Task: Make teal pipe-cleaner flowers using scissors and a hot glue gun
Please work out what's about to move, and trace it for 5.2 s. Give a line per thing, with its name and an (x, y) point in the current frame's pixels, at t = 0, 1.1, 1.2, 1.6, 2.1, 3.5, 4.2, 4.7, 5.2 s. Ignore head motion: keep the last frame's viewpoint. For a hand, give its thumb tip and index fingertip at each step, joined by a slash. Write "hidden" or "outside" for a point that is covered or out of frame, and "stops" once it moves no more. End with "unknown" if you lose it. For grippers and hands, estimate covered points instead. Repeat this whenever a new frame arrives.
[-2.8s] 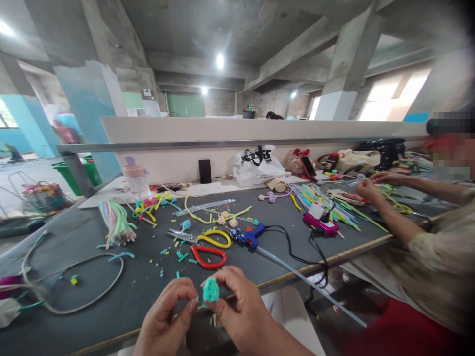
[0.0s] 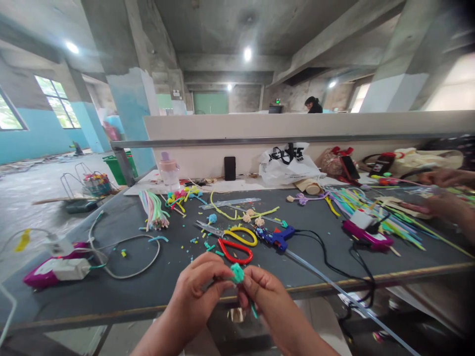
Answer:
teal pipe-cleaner flower: (237, 274) (236, 274) (236, 275) (236, 276) (239, 279) (246, 293) (243, 302) (240, 285) (241, 293)
left hand: (228, 279)/(234, 281) (227, 285)/(230, 288) (227, 284)/(230, 287) (227, 283)/(228, 288) (229, 285)/(230, 296) (220, 304)/(242, 304) (220, 307)/(238, 319) (222, 286)/(231, 287) (229, 300)/(237, 313)
right hand: (242, 273)/(244, 295) (241, 276)/(234, 294) (240, 277)/(234, 296) (239, 282)/(231, 299) (243, 282)/(230, 291) (253, 288)/(247, 311) (251, 294)/(248, 322) (245, 290)/(242, 298) (245, 299)/(242, 309)

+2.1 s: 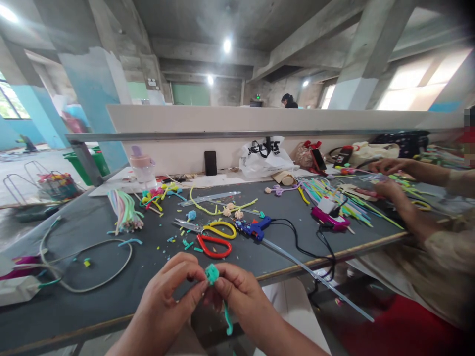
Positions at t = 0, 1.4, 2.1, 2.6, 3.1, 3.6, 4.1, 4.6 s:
teal pipe-cleaner flower: (212, 274) (217, 287) (215, 296) (213, 280) (214, 287) stops
left hand: (202, 281)/(203, 292) (190, 303)/(212, 299) (192, 305)/(210, 314) (194, 284)/(203, 283) (202, 297)/(209, 308) (194, 294)/(205, 297) (194, 298)/(206, 305) (194, 293)/(207, 301)
right hand: (214, 277)/(203, 287) (224, 281)/(219, 305) (221, 287)/(220, 315) (217, 284)/(216, 291) (216, 293)/(215, 303) (216, 293)/(216, 305) (218, 292)/(215, 307) (214, 298)/(210, 309)

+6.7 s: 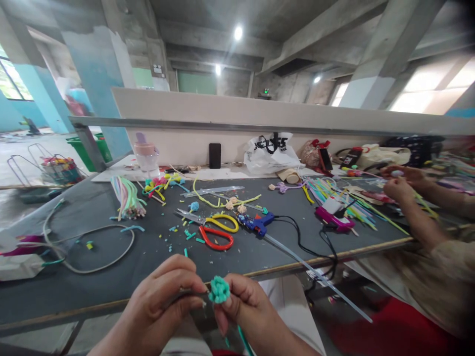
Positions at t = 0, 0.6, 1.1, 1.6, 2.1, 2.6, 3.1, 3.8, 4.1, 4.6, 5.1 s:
teal pipe-cleaner flower: (219, 290) (223, 307) (226, 317) (226, 315) (221, 324) (225, 327) (227, 324) (213, 262) (199, 258) (187, 274) (185, 287)
left hand: (196, 293)/(204, 294) (198, 302)/(213, 302) (204, 313)/(221, 318) (208, 313)/(224, 327) (214, 321)/(214, 342) (221, 322)/(229, 351) (205, 312)/(219, 327) (211, 277)/(217, 257) (205, 267)/(208, 250) (188, 283)/(203, 274) (186, 294)/(195, 311)
right hand: (221, 294)/(219, 310) (226, 312)/(228, 334) (227, 319)/(232, 347) (225, 319)/(229, 345) (224, 324)/(223, 346) (227, 328)/(228, 348) (230, 321)/(228, 341) (213, 273)/(219, 272) (207, 272)/(206, 266) (220, 265)/(211, 265) (203, 287)/(196, 284)

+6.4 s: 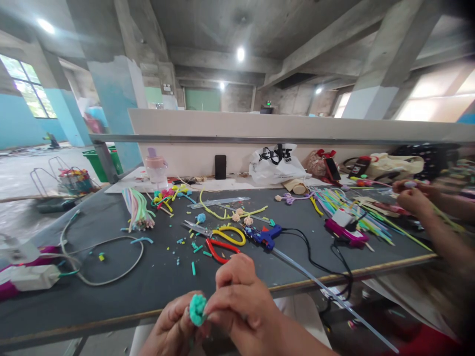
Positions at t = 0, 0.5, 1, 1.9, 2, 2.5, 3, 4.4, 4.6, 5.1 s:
teal pipe-cleaner flower: (197, 310) (195, 308) (198, 308) (214, 186) (215, 189) (215, 198) (211, 197) (211, 190) (209, 193) (211, 194)
right hand: (213, 305)/(210, 313) (212, 304)/(203, 310) (215, 305)/(206, 317) (217, 189)/(213, 183) (220, 190)/(214, 187) (216, 200)/(213, 203) (216, 200)/(213, 201) (216, 192)/(215, 200) (213, 194)/(210, 201) (209, 197)/(208, 207)

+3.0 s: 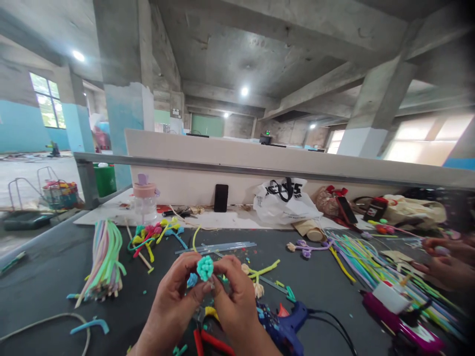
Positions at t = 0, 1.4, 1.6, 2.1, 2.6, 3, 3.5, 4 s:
teal pipe-cleaner flower: (206, 268) (206, 257) (203, 260) (205, 262) (211, 263) (199, 262) (203, 265) (206, 270)
left hand: (208, 283)/(206, 268) (202, 265)/(206, 254) (198, 261)/(204, 254) (204, 264)/(203, 260) (208, 269)/(209, 260) (201, 267)/(201, 257) (206, 272)/(205, 259) (206, 277)/(210, 267)
right hand: (212, 276)/(207, 278) (214, 265)/(211, 278) (209, 268)/(203, 278) (202, 271)/(198, 287) (210, 272)/(203, 290) (205, 277)/(198, 272) (209, 271)/(205, 285) (212, 279)/(203, 283)

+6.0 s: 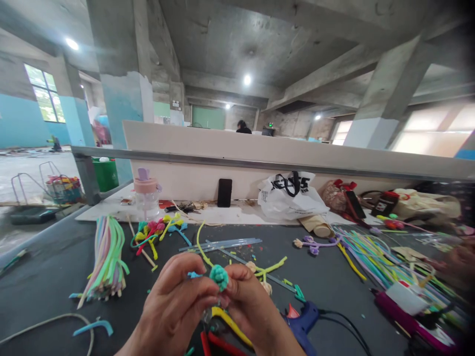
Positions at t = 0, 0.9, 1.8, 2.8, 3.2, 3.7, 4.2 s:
teal pipe-cleaner flower: (219, 278) (221, 274) (219, 289) (220, 301) (218, 320) (217, 334) (215, 320)
left hand: (202, 288)/(211, 290) (197, 286)/(212, 285) (194, 289)/(207, 289) (206, 297)/(212, 303) (208, 310)/(222, 308) (212, 314)/(218, 327) (209, 303)/(220, 313)
right hand: (227, 284)/(224, 291) (230, 282)/(222, 290) (226, 289)/(221, 295) (227, 299)/(224, 312) (225, 310)/(219, 321) (225, 320)/(219, 330) (225, 312)/(216, 321)

